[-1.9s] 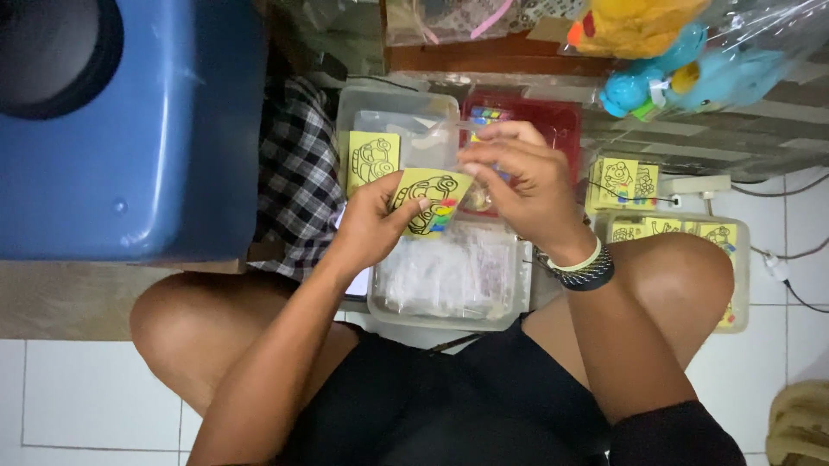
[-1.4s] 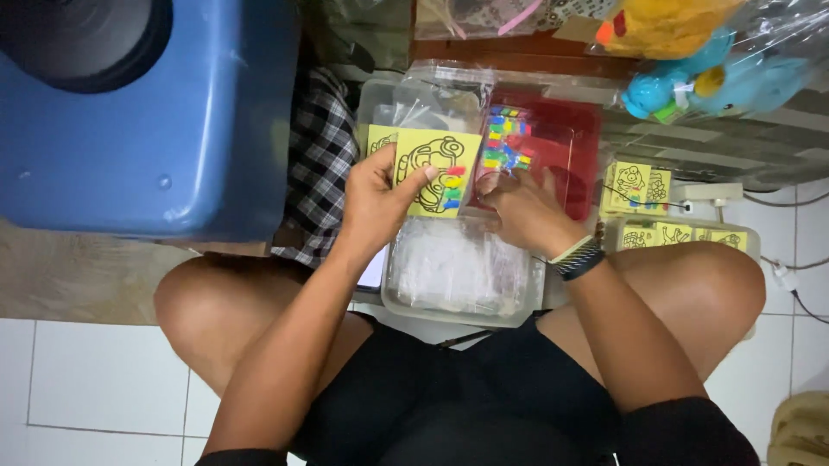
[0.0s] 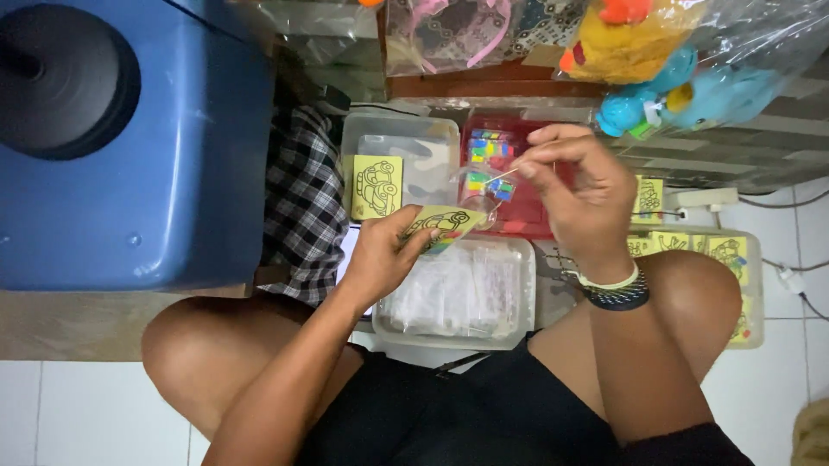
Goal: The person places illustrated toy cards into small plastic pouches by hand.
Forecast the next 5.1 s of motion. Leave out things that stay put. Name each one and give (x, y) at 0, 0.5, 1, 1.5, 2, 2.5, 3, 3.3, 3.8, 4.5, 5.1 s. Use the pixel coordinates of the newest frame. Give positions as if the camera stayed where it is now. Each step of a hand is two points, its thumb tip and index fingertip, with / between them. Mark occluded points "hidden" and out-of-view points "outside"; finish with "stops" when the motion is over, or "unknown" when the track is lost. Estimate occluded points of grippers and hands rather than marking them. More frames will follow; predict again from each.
yellow card with vehicle drawing: (444, 227) (449, 228) (438, 224) (437, 216) (438, 225) (442, 224) (414, 209) (417, 210) (423, 217) (423, 200) (452, 172)
small clear plastic pouch: (451, 217) (454, 219) (441, 216) (439, 211) (438, 211) (442, 218) (413, 204) (417, 208) (423, 216) (423, 200) (454, 172)
multicolored paint strip: (446, 241) (450, 243) (454, 240) (453, 227) (458, 236) (459, 238) (432, 221) (432, 221) (446, 232) (446, 219) (467, 196)
thin wooden stick: (503, 175) (472, 199) hidden hidden hidden hidden hidden hidden hidden hidden hidden
left hand: (431, 233)/(430, 224) (440, 235)/(438, 225) (438, 226)/(435, 217) (444, 229)/(434, 197) (421, 206)/(420, 197) (436, 219)/(426, 186) (402, 194)/(402, 172) (404, 194)/(402, 177) (408, 194)/(401, 201) (396, 191)/(392, 182) (421, 213)/(420, 198)
right hand: (521, 169)/(534, 161) (475, 190)/(481, 180) (463, 190)/(477, 153) (468, 185)/(458, 184) (458, 197)/(454, 201) (467, 169)/(460, 182) (452, 194)/(451, 158) (455, 192)/(451, 175) (454, 189)/(456, 185) (457, 185)/(464, 182) (480, 160)/(489, 162)

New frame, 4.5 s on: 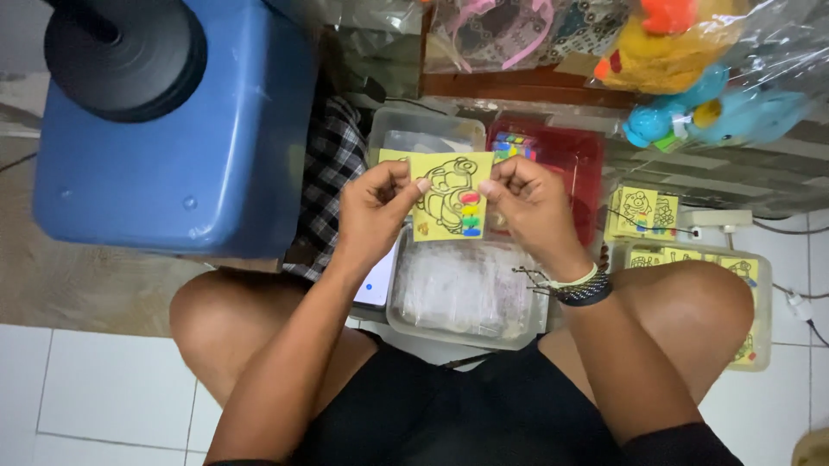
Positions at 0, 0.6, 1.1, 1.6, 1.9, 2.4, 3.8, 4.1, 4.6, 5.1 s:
yellow card with vehicle drawing: (449, 195) (480, 170) (471, 168) (467, 177) (470, 174) (462, 187) (452, 197) (441, 188) (507, 162) (795, 177)
small clear plastic pouch: (449, 195) (481, 170) (472, 168) (468, 177) (471, 174) (462, 187) (452, 197) (441, 188) (509, 161) (797, 176)
multicolored paint strip: (470, 215) (493, 195) (482, 195) (481, 201) (483, 198) (477, 210) (471, 217) (463, 209) (540, 182) (751, 192)
left hand: (425, 185)/(421, 176) (446, 207)/(445, 194) (424, 192)/(431, 179) (431, 188)/(433, 194) (426, 189)/(438, 177) (448, 200)/(448, 188) (440, 194)/(429, 161) (428, 180)/(418, 169) (437, 188)/(431, 179) (413, 278)/(432, 256)
right hand: (483, 183)/(490, 181) (508, 161)/(516, 163) (501, 166)/(510, 166) (499, 169)/(507, 170) (500, 169)/(510, 171) (493, 178)/(502, 177) (470, 189)/(484, 195) (469, 191)/(479, 187) (534, 155)/(543, 149) (713, 158)/(732, 160)

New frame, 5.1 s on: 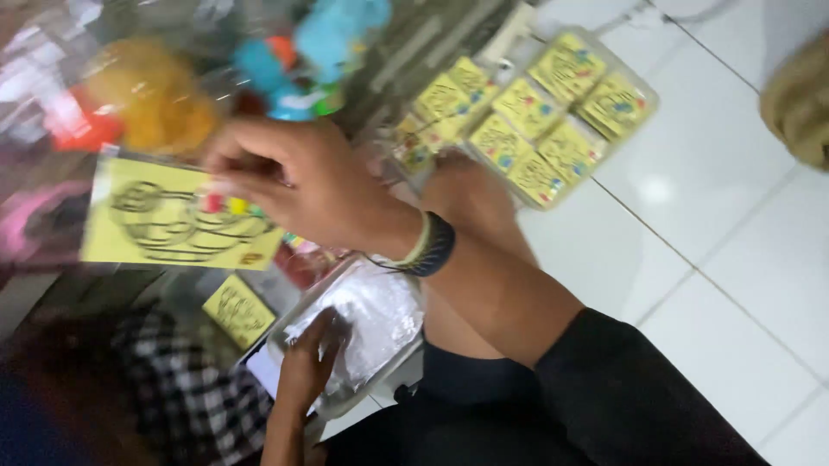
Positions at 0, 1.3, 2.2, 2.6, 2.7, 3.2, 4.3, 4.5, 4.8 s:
yellow card with vehicle drawing: (184, 214) (645, 100) (645, 100) (645, 100) (645, 100) (645, 100) (645, 100) hidden hidden
small clear plastic pouch: (184, 211) (645, 100) (645, 100) (645, 100) (645, 100) (645, 100) (645, 100) hidden hidden
multicolored paint strip: (237, 206) (636, 101) hidden hidden hidden hidden hidden hidden hidden
small clear plastic pouch: hidden hidden (268, 333) (251, 358) (226, 342) (229, 331) (249, 341) (246, 343) (229, 344)
left hand: (336, 344)/(332, 315) (349, 343)/(335, 323) (267, 356)/(260, 348) (247, 384)/(227, 363) (239, 382)/(220, 365) (204, 373)/(201, 355) (255, 352)/(244, 335) (248, 355)/(235, 337) (240, 357)/(229, 339)
right hand: (218, 186)/(219, 180) (538, 123)/(551, 97) (220, 360)/(147, 304) (261, 320)/(249, 315) (245, 305)/(237, 297) (234, 285)/(241, 287) (256, 346)/(232, 329) (250, 349)/(236, 338) (243, 354)/(219, 339)

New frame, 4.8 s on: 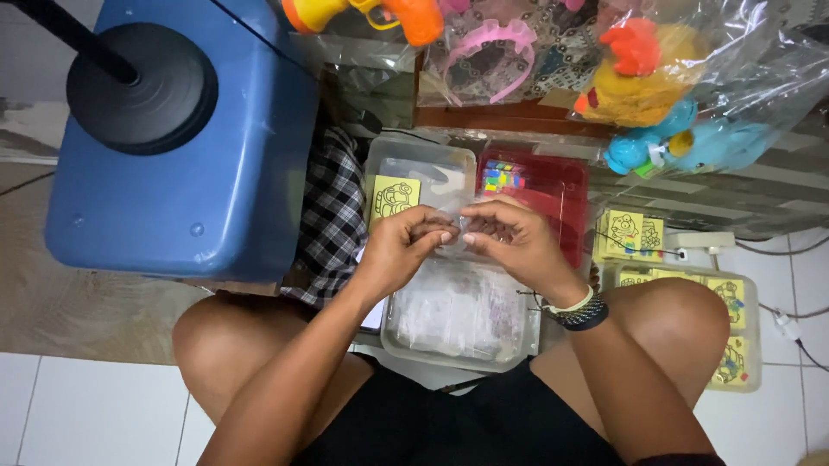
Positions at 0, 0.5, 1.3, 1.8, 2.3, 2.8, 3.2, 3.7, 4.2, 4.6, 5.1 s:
yellow card with vehicle drawing: (395, 198) (395, 198) (395, 198) (395, 198) (395, 198) (395, 198) (395, 198) (395, 198) (410, 207) (421, 214) (433, 221)
small clear plastic pouch: (459, 225) (452, 221) (451, 215) (454, 236) (437, 273) (456, 239) (452, 228) (389, 157) (390, 154) (392, 152) (397, 155)
left hand: (448, 238)/(453, 221) (431, 220)/(439, 206) (437, 227)/(441, 211) (433, 211)/(442, 199) (464, 243)/(476, 240) (450, 247)/(454, 227) (444, 232)/(447, 213) (397, 178)/(397, 162) stops
right hand: (465, 242)/(463, 217) (482, 220)/(481, 208) (476, 215)/(489, 181) (461, 254)/(456, 223) (458, 243)/(464, 235) (467, 221)/(479, 188) (460, 247)/(465, 217) (456, 226)/(452, 207) (421, 186)/(429, 172) (455, 179)/(462, 176) (451, 174)/(454, 166)

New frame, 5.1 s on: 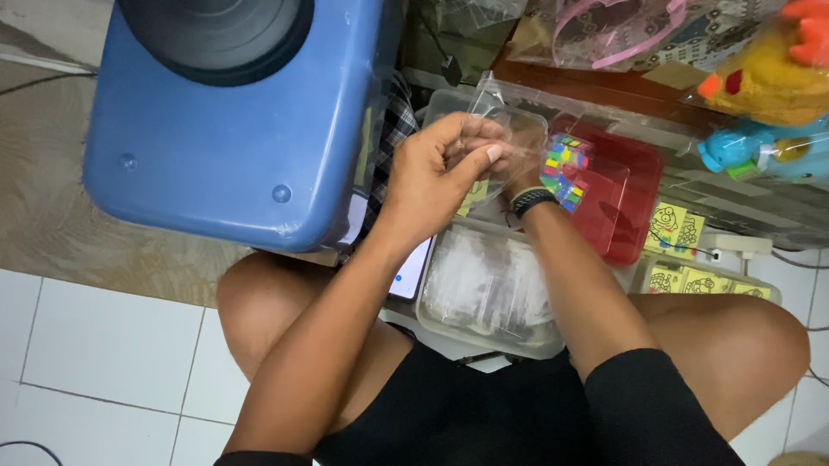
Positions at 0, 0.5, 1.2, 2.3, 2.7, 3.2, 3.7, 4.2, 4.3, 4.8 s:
yellow card with vehicle drawing: (474, 195) (472, 191) outside (759, 210) (725, 266) (710, 288) (692, 258) (620, 224) (611, 225) (578, 229)
small clear plastic pouch: (501, 127) (495, 128) (516, 193) (509, 219) (528, 213) (520, 221) (530, 210) (510, 173) (506, 174) (502, 174)
left hand: (494, 150)/(500, 133) (493, 151)/(499, 134) (513, 201)/(515, 191) (512, 209)/(514, 191) (515, 216)/(516, 202) (519, 214)/(525, 194) (509, 220)/(513, 191) (499, 191)/(491, 178) (498, 190)/(489, 177) (489, 194)/(487, 174)
right hand: (498, 146)/(502, 137) (499, 149)/(495, 135) (735, 159)/(757, 163) (620, 164)/(637, 136) (575, 192)/(576, 178) (556, 215)/(557, 192) (579, 181)/(588, 159) (533, 245)/(526, 227) (530, 243)/(523, 232) (536, 242)/(525, 238)

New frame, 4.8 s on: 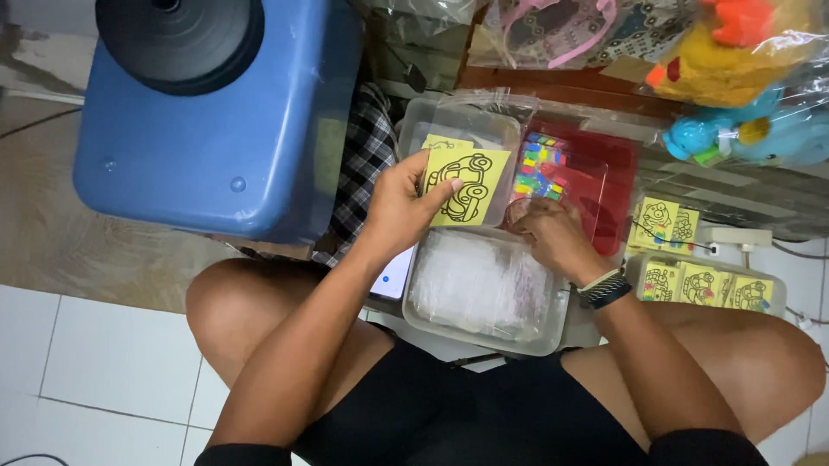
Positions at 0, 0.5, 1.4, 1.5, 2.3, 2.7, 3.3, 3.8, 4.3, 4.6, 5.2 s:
yellow card with vehicle drawing: (462, 186) (465, 187) (493, 202) (497, 206) (506, 221) (482, 193) (476, 192) (484, 197) (487, 204) (497, 213) (501, 211)
small clear plastic pouch: (469, 167) (471, 168) (501, 190) (505, 196) (510, 213) (490, 177) (481, 169) (490, 172) (493, 193) (503, 202) (505, 201)
thin wooden stick: hidden hidden (572, 156) (555, 169) hidden hidden hidden hidden hidden hidden hidden
multicolored paint strip: hidden hidden hidden hidden hidden hidden hidden (620, 149) (607, 163) (563, 174) (528, 197)
left hand: (458, 186)/(456, 168) (462, 187)/(456, 176) (480, 205)/(483, 191) (484, 206)/(490, 192) (497, 216)/(497, 204) (477, 189)/(475, 181) (471, 184)/(468, 181) (475, 189)/(472, 187) (478, 202)/(480, 194) (485, 209)/(489, 202) (489, 208)/(495, 201)
right hand: (526, 238)/(516, 234) (526, 226)/(527, 228) (587, 154)/(595, 147) (569, 161)/(577, 154) (524, 182)/(525, 177) (588, 148)/(583, 138) (551, 199)/(551, 192) (650, 149)/(640, 123) (587, 164)/(594, 146) (560, 172)/(557, 161) (549, 180)/(554, 147)

